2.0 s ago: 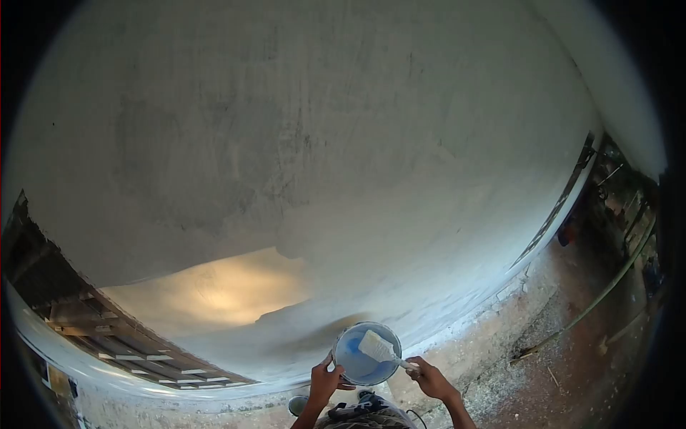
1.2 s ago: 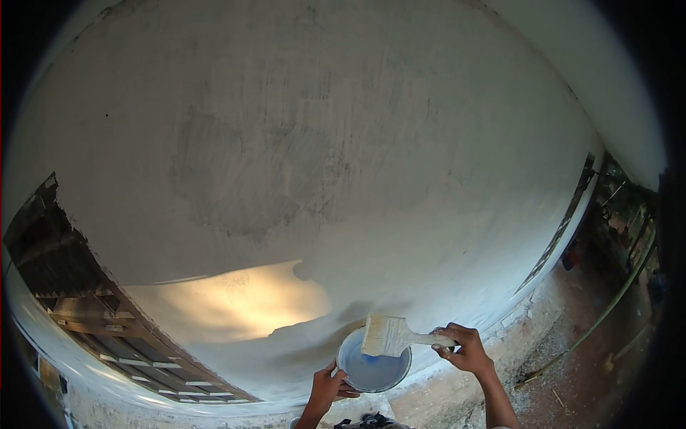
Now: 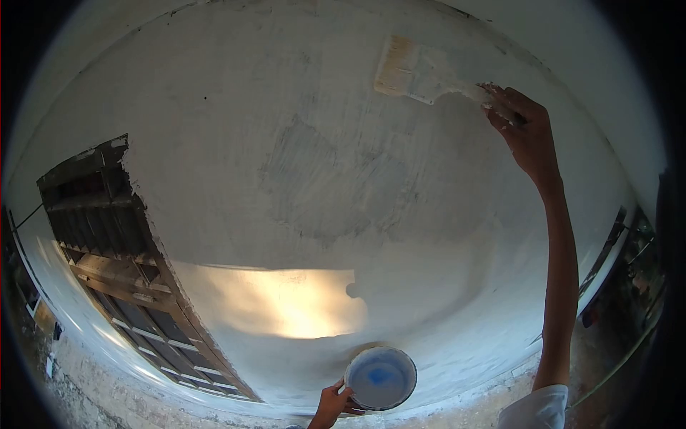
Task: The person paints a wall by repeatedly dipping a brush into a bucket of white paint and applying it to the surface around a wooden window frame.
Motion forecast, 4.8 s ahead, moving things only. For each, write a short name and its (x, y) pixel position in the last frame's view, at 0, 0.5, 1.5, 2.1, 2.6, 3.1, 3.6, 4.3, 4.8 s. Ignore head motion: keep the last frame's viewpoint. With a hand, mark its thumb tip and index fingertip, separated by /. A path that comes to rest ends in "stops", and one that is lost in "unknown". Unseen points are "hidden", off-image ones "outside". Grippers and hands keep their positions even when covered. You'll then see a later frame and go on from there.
small blue paint bucket: (381, 379) (379, 377) (381, 378) (388, 378) (397, 378) (403, 387) (402, 381) (408, 373) (404, 374)
wide paintbrush: (437, 78) (357, 89) (487, 104) (489, 145) (421, 371) (393, 398) (412, 371) (429, 366) (427, 364)
left hand: (354, 392)/(352, 381) (353, 392)/(350, 382) (357, 392)/(352, 381) (365, 391)/(359, 380) (373, 389)/(368, 374) (376, 397)/(375, 381) (377, 389)/(375, 376) (381, 382)/(379, 372) (377, 384)/(374, 370)
right hand: (487, 108)/(484, 84) (421, 103)/(414, 75) (530, 134)/(530, 109) (529, 178)/(530, 153) (442, 377)/(440, 366) (403, 403)/(403, 398) (436, 382)/(436, 371) (453, 370)/(453, 362) (447, 370)/(446, 369)

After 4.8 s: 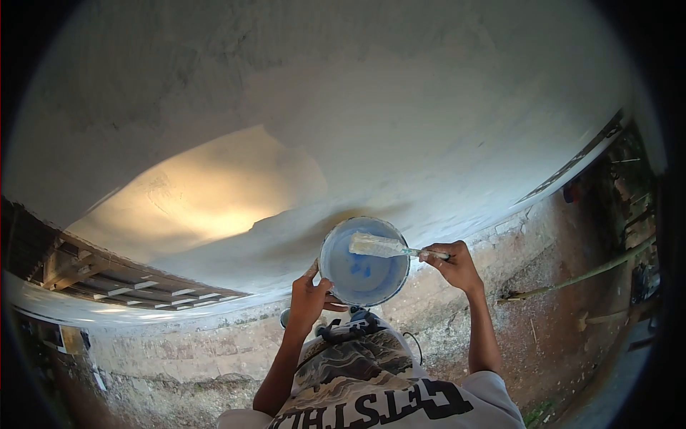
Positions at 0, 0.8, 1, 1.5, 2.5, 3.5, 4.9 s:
wide paintbrush: (392, 248) (396, 253) (393, 253) (403, 229) outside outside outside
right hand: (421, 257)/(420, 254) (429, 260)/(427, 253) (422, 262)/(423, 251) (442, 238)/(447, 214) outside outside/(538, 10) (512, 3)/outside

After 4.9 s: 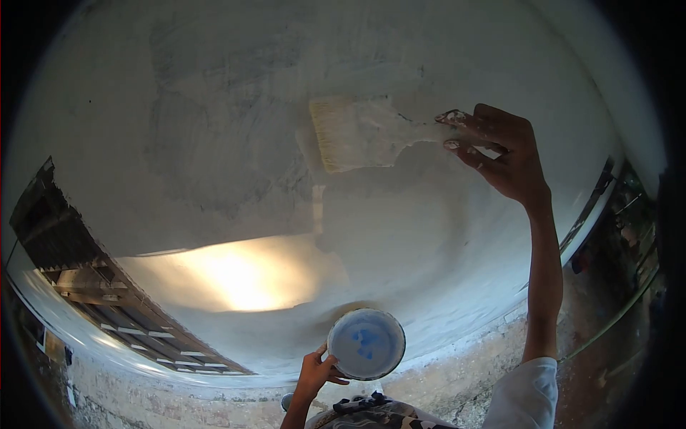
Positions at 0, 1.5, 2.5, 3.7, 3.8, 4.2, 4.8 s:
wide paintbrush: (390, 133) (378, 185) (423, 181) (381, 244) (384, 242) (381, 227) (434, 196)
left hand: (337, 359)/(335, 343) (345, 355)/(343, 338) (341, 356)/(337, 340) (350, 357)/(346, 343) stops
right hand: (455, 150)/(447, 119) (431, 215)/(428, 190) (463, 208)/(464, 185) (423, 238)/(415, 222) (430, 238)/(416, 214) (419, 230)/(421, 196) (474, 206)/(486, 191)

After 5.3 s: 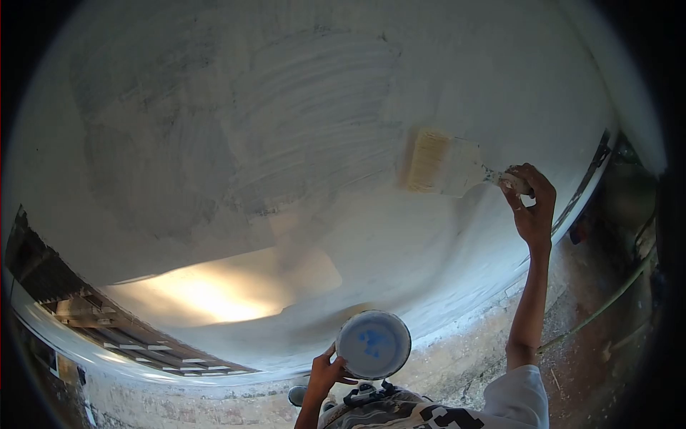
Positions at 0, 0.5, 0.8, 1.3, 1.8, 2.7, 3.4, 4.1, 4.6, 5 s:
small blue paint bucket: (373, 345) (379, 346) (383, 344) (376, 345) (365, 349) (311, 360) (300, 369) (301, 365) (311, 362) (310, 362)
wide paintbrush: (463, 168) (477, 158) (436, 162) (460, 139) (269, 249) (307, 351) (292, 364) (296, 352) (243, 246) (322, 226)
left hand: (345, 361)/(343, 342) (352, 360)/(350, 343) (354, 358)/(354, 342) (348, 360)/(345, 342) (337, 365)/(333, 347) (289, 376)/(282, 361) (281, 390)/(273, 375) (281, 389)/(274, 371) (287, 385)/(280, 366) (288, 388)/(281, 368)
right hand: (502, 183)/(509, 170) (510, 179)/(515, 163) (489, 179)/(495, 164) (505, 162)/(512, 152) (328, 269)/(337, 247) (325, 355)/(332, 349) (313, 367)/(322, 356) (321, 355)/(326, 345) (292, 254)/(303, 246) (370, 241)/(385, 245)

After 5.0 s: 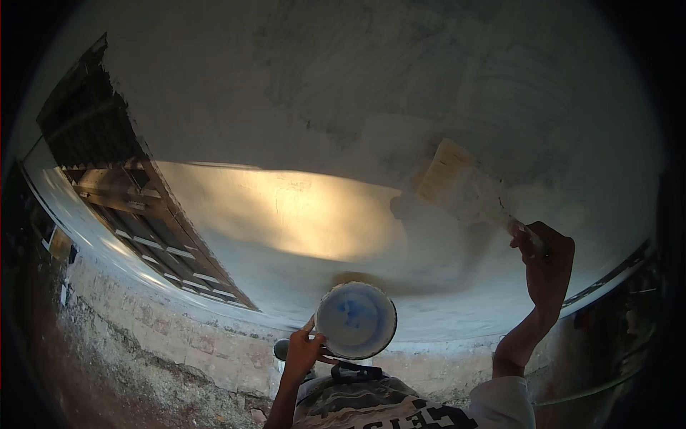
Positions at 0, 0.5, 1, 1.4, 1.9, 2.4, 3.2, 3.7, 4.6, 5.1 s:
small blue paint bucket: (356, 321) (363, 322) (370, 323) (374, 322) (381, 325) (377, 324) (377, 324) (386, 324) (392, 325) (395, 325)
wide paintbrush: (476, 195) (478, 202) (467, 172) (455, 181) (466, 186) (378, 150) (509, 151) (558, 152) (454, 126) (589, 113)
left hand: (324, 340)/(322, 317) (332, 337)/(328, 316) (339, 339)/(334, 317) (344, 337)/(339, 316) (351, 339)/(347, 317) (347, 340)/(342, 319) (348, 340)/(344, 319) (356, 339)/(354, 319) (364, 337)/(360, 319) (367, 337)/(365, 319)
right hand: (517, 224)/(516, 232) (511, 233)/(511, 236) (509, 206)/(507, 214) (505, 211)/(507, 213) (513, 219)/(514, 220) (432, 179)/(448, 182) (555, 179)/(553, 190) (596, 181)/(590, 199) (519, 145)/(520, 155) (623, 145)/(616, 174)

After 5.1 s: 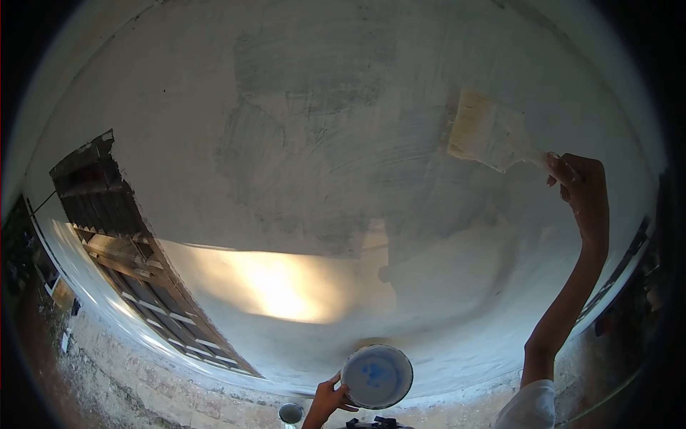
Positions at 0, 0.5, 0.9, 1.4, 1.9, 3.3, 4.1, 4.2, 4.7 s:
small blue paint bucket: (376, 376) (384, 376) (390, 376) (394, 376) (394, 378) (395, 383) (340, 379) (331, 379) (307, 377)
wide paintbrush: (504, 139) (508, 176) (503, 178) (526, 175) (549, 223) (383, 385) (337, 374) (330, 373) (312, 366)
left hand: (349, 388)/(347, 374) (357, 388)/(356, 373) (364, 386)/(363, 373) (368, 385)/(366, 373) (368, 385)/(367, 371) (368, 390)/(369, 374) (314, 393)/(307, 380) (307, 394)/(300, 381) (289, 401)/(281, 388)
right hand: (546, 153)/(552, 185) (541, 187)/(544, 205) (537, 187)/(537, 200) (559, 186)/(556, 202) (570, 244)/(568, 247) (389, 395)/(391, 391) (357, 384)/(361, 381) (353, 382)/(356, 379) (337, 373)/(343, 371)

